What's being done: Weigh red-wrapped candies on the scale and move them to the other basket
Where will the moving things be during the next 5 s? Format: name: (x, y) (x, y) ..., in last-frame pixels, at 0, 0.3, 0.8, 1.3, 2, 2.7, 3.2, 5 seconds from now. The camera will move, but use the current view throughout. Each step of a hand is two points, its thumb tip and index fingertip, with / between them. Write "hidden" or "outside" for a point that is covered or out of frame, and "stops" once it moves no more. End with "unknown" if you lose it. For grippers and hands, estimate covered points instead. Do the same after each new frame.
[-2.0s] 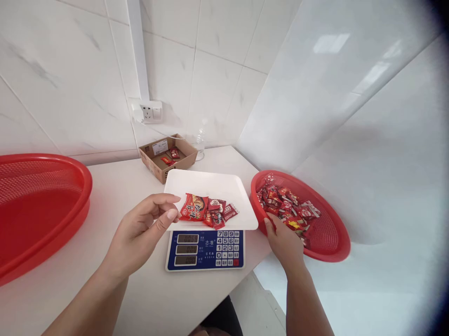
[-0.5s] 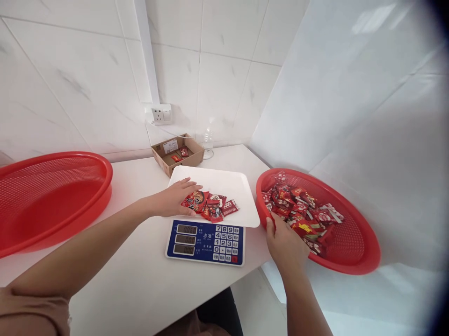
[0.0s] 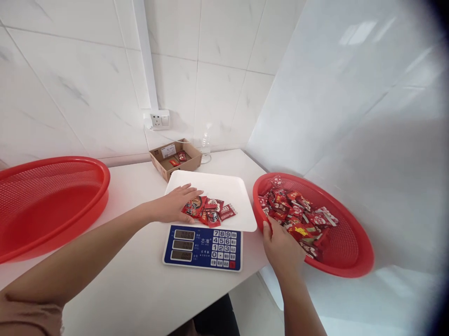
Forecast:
large red snack packet: (194, 206) (193, 206) (110, 174) (40, 219) (40, 219) (40, 219) (40, 219) hidden
bunch of small red candies: (211, 212) (211, 212) (211, 212) (211, 212) (214, 210) (192, 188) (115, 201) hidden
left hand: (196, 222)/(202, 192) (195, 219)/(202, 191) (132, 181)/(125, 159) unknown
right hand: (268, 224)/(268, 218) (268, 224)/(268, 219) (268, 224)/(268, 218) (268, 224)/(268, 218) (267, 224)/(268, 218) (267, 224)/(269, 218) (268, 224)/(269, 219) (313, 230)/(308, 217)

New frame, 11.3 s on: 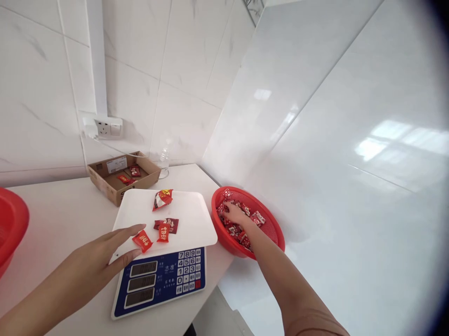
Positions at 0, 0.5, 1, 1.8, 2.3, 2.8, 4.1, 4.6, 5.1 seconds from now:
red, white and yellow packet: (163, 199) (163, 199) (163, 199) (163, 199) (163, 199) (163, 199) (163, 201) (165, 212) (165, 212)

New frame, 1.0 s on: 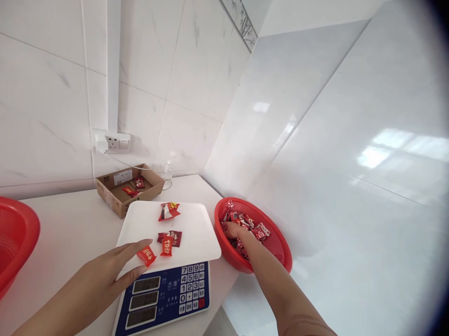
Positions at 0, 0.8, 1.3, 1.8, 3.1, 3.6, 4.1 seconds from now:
red, white and yellow packet: (168, 212) (168, 212) (168, 212) (168, 212) (167, 213) (168, 224) (168, 224)
left hand: (142, 261)/(148, 241) (142, 261)/(148, 240) (143, 262)/(149, 240) (140, 262)/(147, 240) (138, 264)/(145, 240) (134, 264)/(141, 239) (134, 261)/(141, 236)

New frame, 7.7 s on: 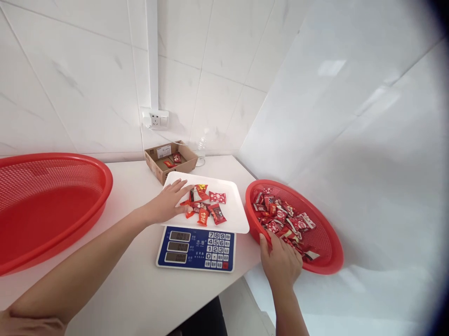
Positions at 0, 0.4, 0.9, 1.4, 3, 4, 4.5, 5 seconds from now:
small orange-red candy: (187, 209) (187, 209) (187, 209) (188, 209) (182, 210) (176, 206) (153, 206) (123, 205)
left hand: (191, 206)/(194, 186) (170, 210)/(173, 208) (179, 214)/(183, 208) (181, 216)/(185, 209) unknown

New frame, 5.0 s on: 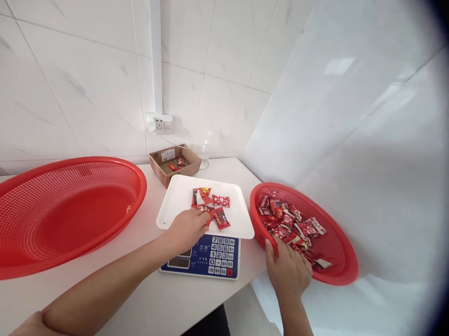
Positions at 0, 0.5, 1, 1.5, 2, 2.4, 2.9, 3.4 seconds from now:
small orange-red candy: (206, 222) (202, 219) (187, 209) (93, 216) stops
dark red flat packet: (204, 209) (204, 209) (204, 209) (204, 209) (200, 211) (183, 201) (114, 223) (114, 223)
red, white and yellow packet: (202, 196) (202, 196) (202, 196) (202, 196) (201, 195) (187, 187) (67, 218) (67, 218)
red and black candy: (221, 218) (221, 218) (221, 218) (221, 218) (221, 218) (221, 218) (221, 218) (218, 210)
left hand: (205, 224)/(208, 225) (193, 220)/(201, 217) (179, 213)/(184, 217) (192, 216)/(197, 205) (197, 213)/(200, 213) (176, 204)/(177, 208) (189, 218)/(192, 199) (222, 214)/(223, 206)

